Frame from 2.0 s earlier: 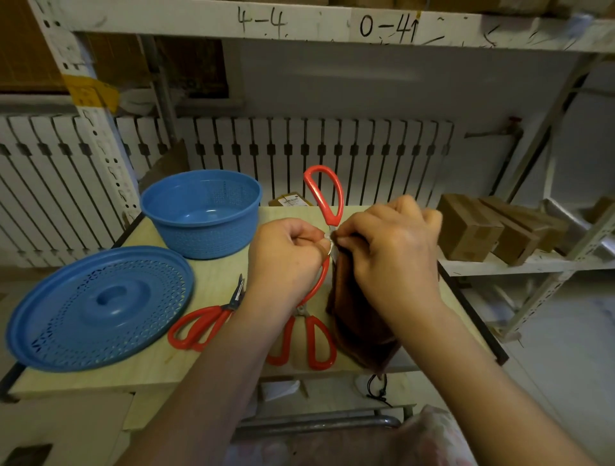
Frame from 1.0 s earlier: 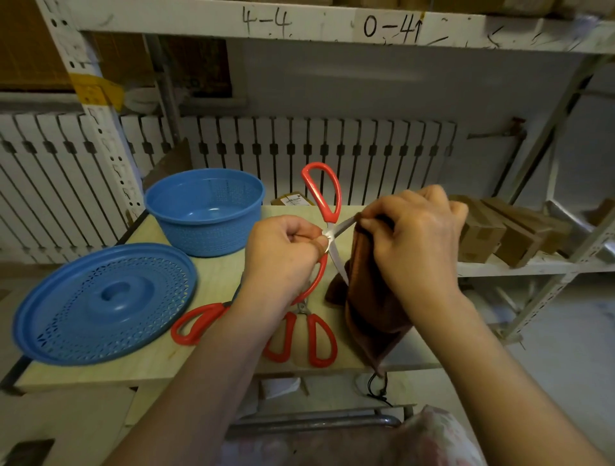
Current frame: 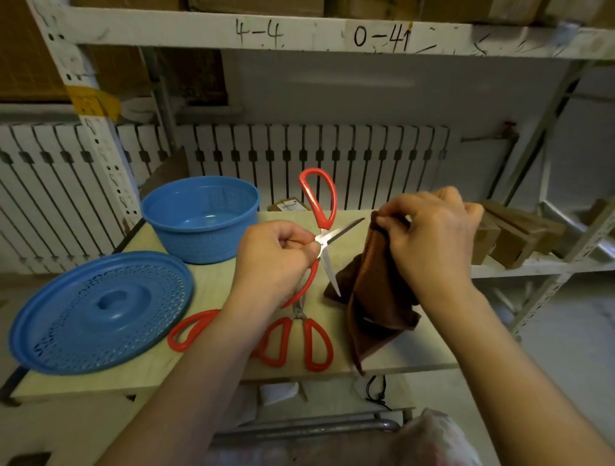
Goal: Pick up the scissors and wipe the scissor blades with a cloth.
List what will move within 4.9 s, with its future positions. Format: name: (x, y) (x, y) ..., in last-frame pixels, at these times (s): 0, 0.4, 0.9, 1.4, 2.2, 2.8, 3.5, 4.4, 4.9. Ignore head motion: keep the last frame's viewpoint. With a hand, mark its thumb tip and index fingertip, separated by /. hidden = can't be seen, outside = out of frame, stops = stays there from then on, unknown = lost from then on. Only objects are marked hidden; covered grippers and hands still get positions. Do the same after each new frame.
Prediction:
red-handled scissors: (322, 240) (329, 239) (328, 231) (316, 230) (322, 224) (312, 230) (303, 230) (306, 201) (291, 198)
brown cloth: (378, 291) (358, 305) (355, 296) (370, 280) (341, 292) (372, 284) (362, 288) (363, 300) (357, 305)
left hand: (318, 244)/(320, 239) (324, 241)/(330, 239) (325, 232)/(330, 229) (314, 230)/(317, 228) (313, 225)/(321, 226) (305, 233)/(311, 232) (302, 241)/(320, 237) (314, 219)/(316, 204) (306, 212)/(311, 201)
right hand: (385, 212)/(381, 211) (352, 225)/(350, 226) (338, 218)/(339, 219) (356, 209)/(354, 207) (332, 214)/(333, 215) (367, 214)/(365, 208) (343, 209)/(327, 197) (345, 219)/(346, 222) (322, 231)/(319, 238)

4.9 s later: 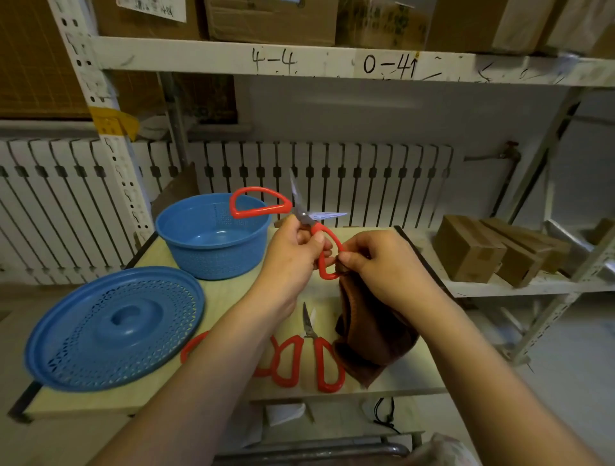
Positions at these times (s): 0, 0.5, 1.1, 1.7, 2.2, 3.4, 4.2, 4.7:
red-handled scissors: (306, 218) (312, 232) (306, 224) (318, 228) (338, 241) (346, 245) stops
brown cloth: (370, 325) (375, 313) (375, 309) (377, 287) (369, 310) (353, 324) stops
left hand: (319, 231)/(324, 221) (310, 248)/(317, 248) (301, 238)/(312, 233) (311, 236)/(326, 218) (330, 248)/(344, 228) (341, 256)/(357, 236) (341, 253)/(350, 228) (345, 253)/(351, 229)
right hand: (335, 250)/(333, 258) (378, 239)/(374, 236) (374, 255)/(387, 237) (383, 246)/(378, 231) (361, 247)/(369, 241) (349, 252)/(345, 256) (346, 248)/(343, 262) (351, 251)/(348, 265)

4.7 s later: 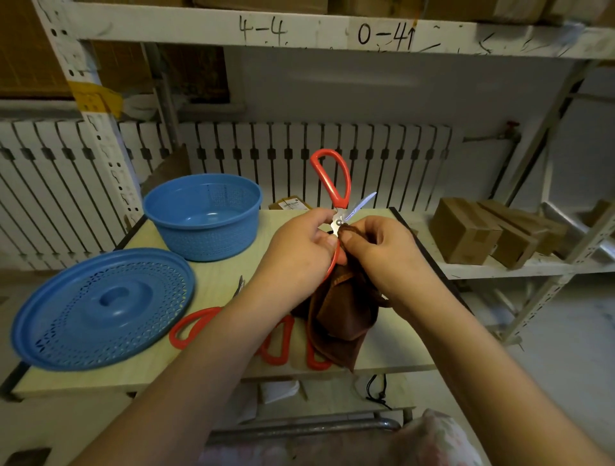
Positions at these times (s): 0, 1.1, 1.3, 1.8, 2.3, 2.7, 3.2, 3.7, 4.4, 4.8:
red-handled scissors: (338, 221) (335, 211) (333, 210) (334, 210) (330, 206) (321, 204) (326, 206) (297, 191) (335, 209) (336, 207)
brown cloth: (342, 306) (341, 300) (341, 300) (342, 301) (343, 296) (348, 286) (340, 296) (345, 302) (344, 294) (344, 300)
left hand: (334, 231)/(341, 206) (333, 220)/(340, 198) (332, 220)/(340, 199) (332, 219)/(341, 201) (326, 216)/(334, 198) (319, 215)/(330, 202) (322, 216)/(331, 199) (300, 203)/(306, 188) (333, 219)/(340, 202) (332, 216)/(338, 199)
right hand: (340, 228)/(337, 243) (338, 223)/(336, 243) (338, 218)/(336, 238) (339, 220)/(338, 241) (333, 228)/(332, 233) (354, 215)/(343, 229) (329, 225)/(328, 232) (351, 243)/(350, 247) (337, 219)/(335, 223) (347, 231)/(349, 237)

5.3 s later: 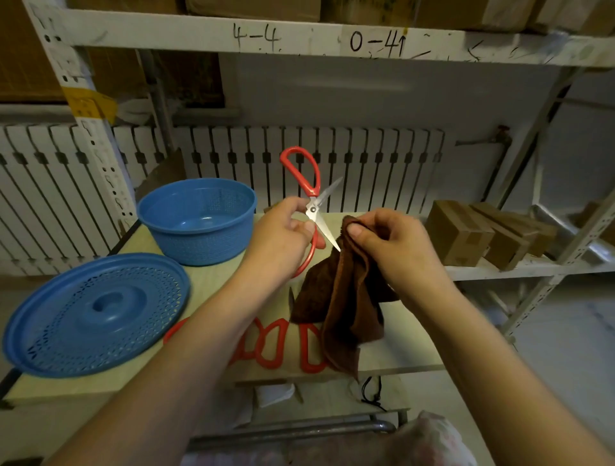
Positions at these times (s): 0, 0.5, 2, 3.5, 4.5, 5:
red-handled scissors: (312, 208) (324, 218) (316, 210) (315, 218) (320, 225) (309, 222)
brown cloth: (344, 293) (342, 300) (338, 297) (339, 314) (342, 340) (370, 307)
left hand: (312, 219)/(318, 202) (321, 227)/(327, 210) (313, 220)/(318, 204) (317, 230)/(320, 212) (322, 239)/(324, 217) (307, 231)/(311, 216)
right hand: (349, 222)/(345, 227) (328, 226)/(323, 229) (318, 234)/(328, 229) (342, 232)/(360, 230) (331, 223)/(344, 229) (370, 220)/(379, 216)

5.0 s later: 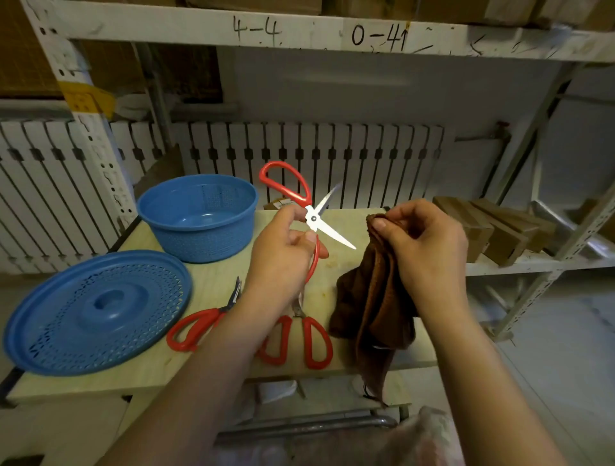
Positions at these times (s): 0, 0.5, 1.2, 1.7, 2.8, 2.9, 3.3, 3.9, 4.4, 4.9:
red-handled scissors: (313, 218) (325, 215) (345, 211) (327, 180) (326, 198) (331, 201) (349, 215) (353, 221) (352, 220) (360, 226)
brown cloth: (375, 303) (331, 277) (338, 285) (382, 288) (367, 274) (366, 271) (345, 287) (356, 286) (350, 296) (355, 289)
left hand: (310, 227)/(315, 212) (322, 223)/(332, 208) (343, 221)/(351, 204) (325, 189)/(332, 170) (324, 209)/(333, 190) (327, 213)/(337, 194) (347, 223)/(361, 209) (353, 231)/(365, 217) (351, 230)/(361, 216) (358, 236)/(368, 223)
right hand: (375, 216)/(384, 212) (339, 226)/(341, 225) (346, 227)/(364, 212) (397, 230)/(406, 214) (386, 222)/(393, 211) (381, 216)/(384, 208) (362, 221)/(361, 216) (359, 213)/(383, 204) (363, 222)/(378, 207) (367, 224)/(367, 209)

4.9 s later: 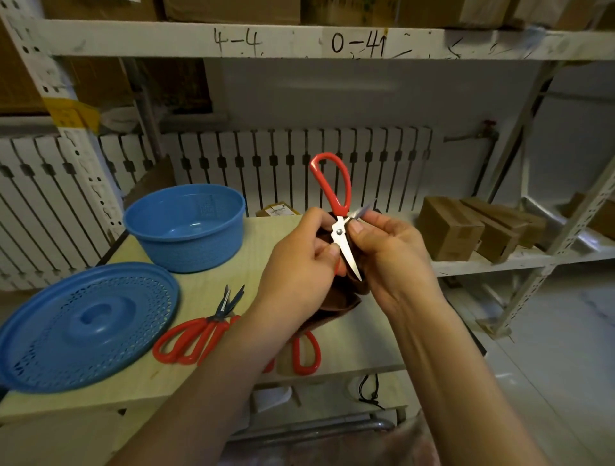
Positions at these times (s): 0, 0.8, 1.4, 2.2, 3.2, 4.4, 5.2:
red-handled scissors: (339, 231) (333, 224) (334, 218) (339, 225) (336, 224) (334, 221) (341, 231)
brown cloth: (339, 293) (348, 288) (355, 281) (343, 278) (342, 277) (345, 281) (347, 279)
left hand: (338, 240)/(346, 227) (333, 232)/(341, 217) (333, 226)/(340, 211) (338, 233)/(346, 218) (337, 232)/(345, 219) (334, 228)/(341, 214) (340, 238)/(349, 227)
right hand: (348, 228)/(348, 213) (363, 228)/(365, 220) (366, 228)/(353, 218) (351, 223)/(357, 211) (344, 211)/(363, 195) (354, 214)/(359, 210) (349, 221)/(369, 206)

